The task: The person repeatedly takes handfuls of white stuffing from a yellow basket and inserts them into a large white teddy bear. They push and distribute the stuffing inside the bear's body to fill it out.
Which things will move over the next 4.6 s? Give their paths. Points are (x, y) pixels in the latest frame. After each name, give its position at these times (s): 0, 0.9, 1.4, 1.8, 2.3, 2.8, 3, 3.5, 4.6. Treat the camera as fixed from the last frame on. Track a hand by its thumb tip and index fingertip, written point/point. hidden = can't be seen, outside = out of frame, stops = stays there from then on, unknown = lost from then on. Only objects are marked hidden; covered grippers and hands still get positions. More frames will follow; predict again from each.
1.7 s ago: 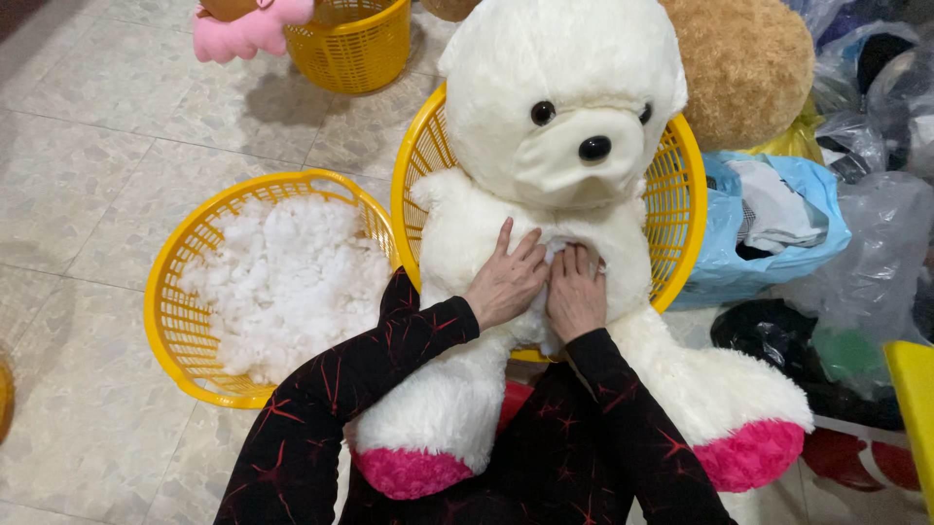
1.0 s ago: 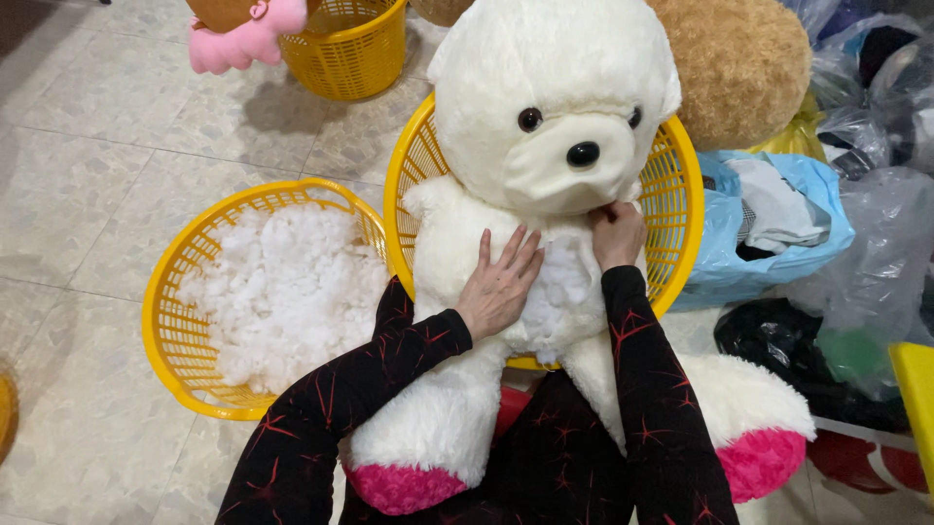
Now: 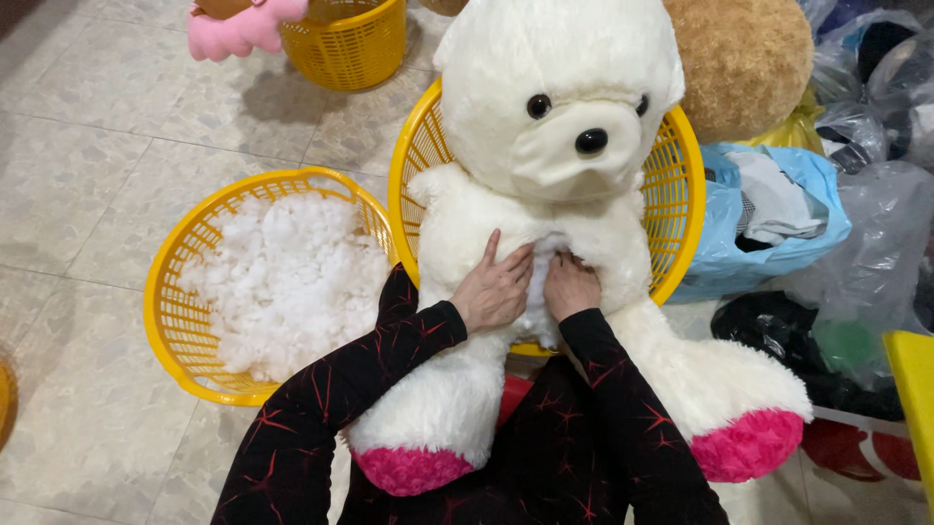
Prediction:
large white teddy bear: (549, 217) (578, 241) (578, 241) (578, 241) (578, 241) (578, 241) (578, 241) (547, 217) (537, 215)
handful of white stuffing: hidden hidden hidden hidden (329, 311) (302, 288) (346, 263) (576, 250) (551, 281)
left hand: (522, 296)/(527, 264) (296, 286)/(287, 256) (332, 289)/(297, 252) (338, 262)/(324, 247) (321, 332)/(320, 331) (296, 314)/(301, 297) (340, 288)/(351, 271) (569, 283)/(570, 252) (521, 293)/(558, 249)
right hand: (555, 275)/(557, 270) (333, 278)/(332, 270) (336, 287)/(351, 267) (343, 275)/(361, 260) (335, 281)/(358, 264) (330, 231)/(290, 255) (371, 213)/(341, 222) (590, 261)/(588, 235) (570, 321)/(562, 297)

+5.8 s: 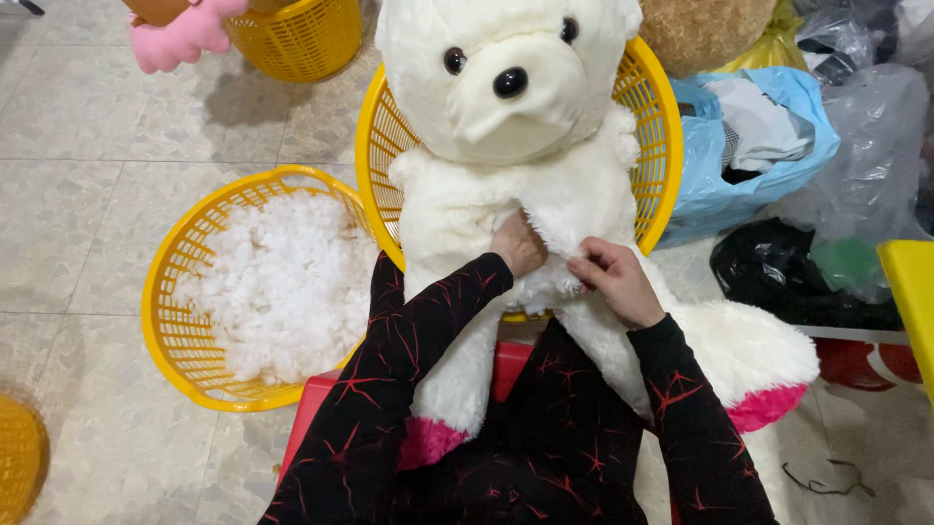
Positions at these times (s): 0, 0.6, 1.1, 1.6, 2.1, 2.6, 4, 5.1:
left hand: (533, 249)/(532, 246) (516, 268)/(524, 226) (471, 260)/(471, 261) (469, 261)/(481, 256) (469, 258)/(481, 253) (488, 261)/(475, 207) (516, 274)/(527, 269) (547, 274)/(542, 260)
right hand: (574, 262)/(581, 274) (559, 274)/(567, 247) (524, 265)/(513, 225) (471, 245)/(464, 237) (527, 260)/(513, 240) (534, 248)/(542, 235) (608, 250)/(616, 246) (616, 271)/(613, 253)

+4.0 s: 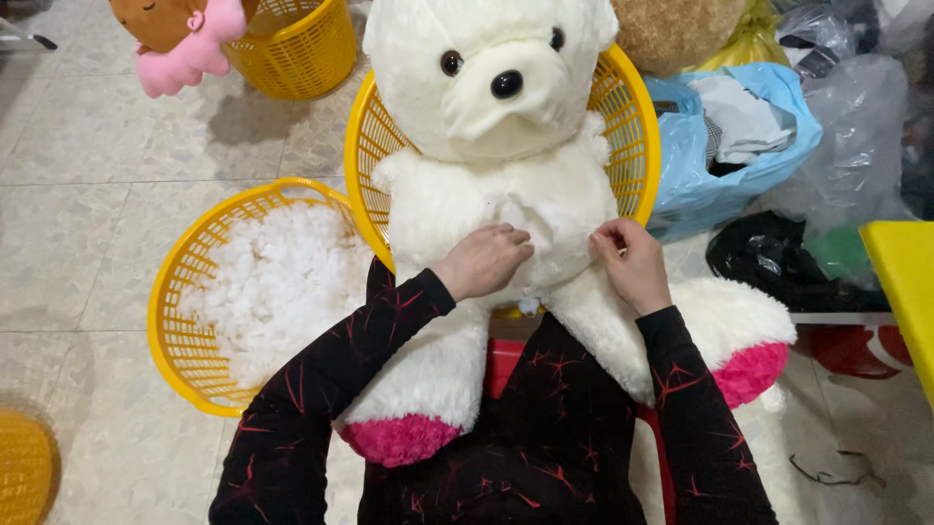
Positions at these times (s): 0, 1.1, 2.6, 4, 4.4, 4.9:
left hand: (504, 263)/(516, 258) (535, 262)/(530, 249) (452, 271)/(423, 207) (447, 285)/(451, 236) (491, 256)/(487, 207) (485, 250)/(477, 250)
right hand: (592, 237)/(601, 233) (598, 255)/(595, 237) (472, 256)/(490, 225) (509, 266)/(513, 251) (559, 250)/(588, 199) (596, 224)/(622, 211)

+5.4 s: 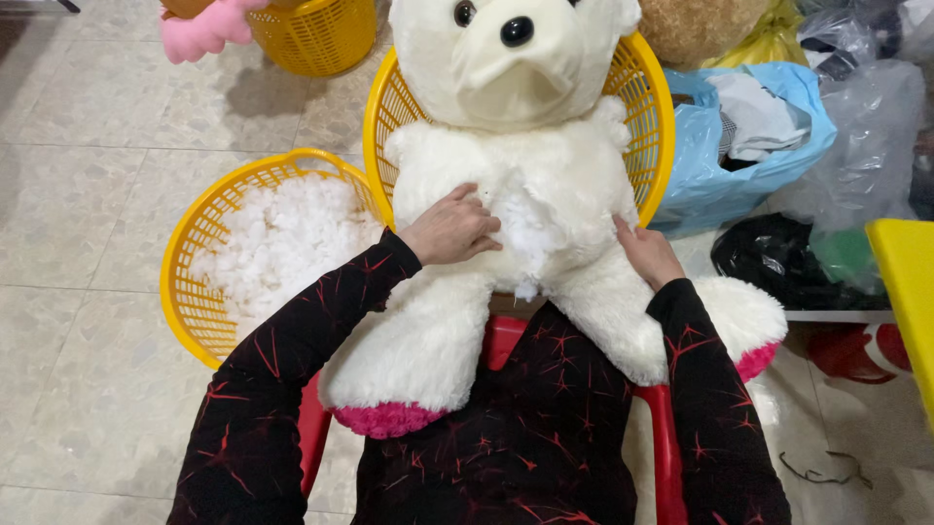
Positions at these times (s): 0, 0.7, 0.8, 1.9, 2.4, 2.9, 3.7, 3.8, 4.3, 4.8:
large white teddy bear: (511, 153) (514, 155) (513, 157) (503, 167) (518, 150) (517, 160) (564, 176) stops
left hand: (499, 251)/(482, 237) (506, 261)/(512, 254) (499, 260)/(506, 251) (553, 235)/(570, 203) (491, 219)/(460, 163) (497, 234)/(478, 184) (349, 231)/(324, 189) (329, 249)/(301, 213) (350, 350)/(337, 307) (326, 319)/(322, 306)
right hand: (618, 223)/(627, 245) (629, 236)/(631, 238) (641, 232)/(638, 235) (577, 202)/(581, 192) (574, 183)/(599, 144) (529, 216)/(532, 181) (373, 242)/(362, 195) (350, 260)/(337, 216) (357, 290)/(355, 256) (351, 282)/(351, 252)

